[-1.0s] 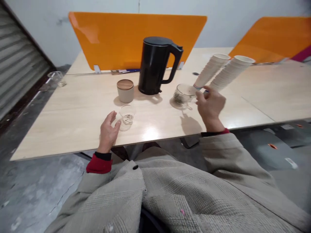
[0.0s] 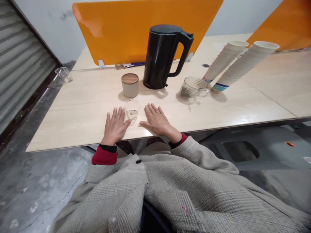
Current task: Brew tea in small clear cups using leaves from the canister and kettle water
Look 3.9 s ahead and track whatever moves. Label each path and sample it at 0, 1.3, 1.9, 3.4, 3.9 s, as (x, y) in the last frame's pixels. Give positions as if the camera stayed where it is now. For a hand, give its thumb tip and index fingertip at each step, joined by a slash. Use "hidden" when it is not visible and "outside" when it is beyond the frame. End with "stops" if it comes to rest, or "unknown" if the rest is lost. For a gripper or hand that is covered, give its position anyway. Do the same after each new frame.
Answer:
left hand: (129, 120)/(125, 110) (126, 117)/(124, 109) (125, 117)/(123, 109) (122, 117)/(118, 109) (123, 117)/(118, 109)
right hand: (139, 122)/(145, 107) (143, 115)/(146, 106) stops

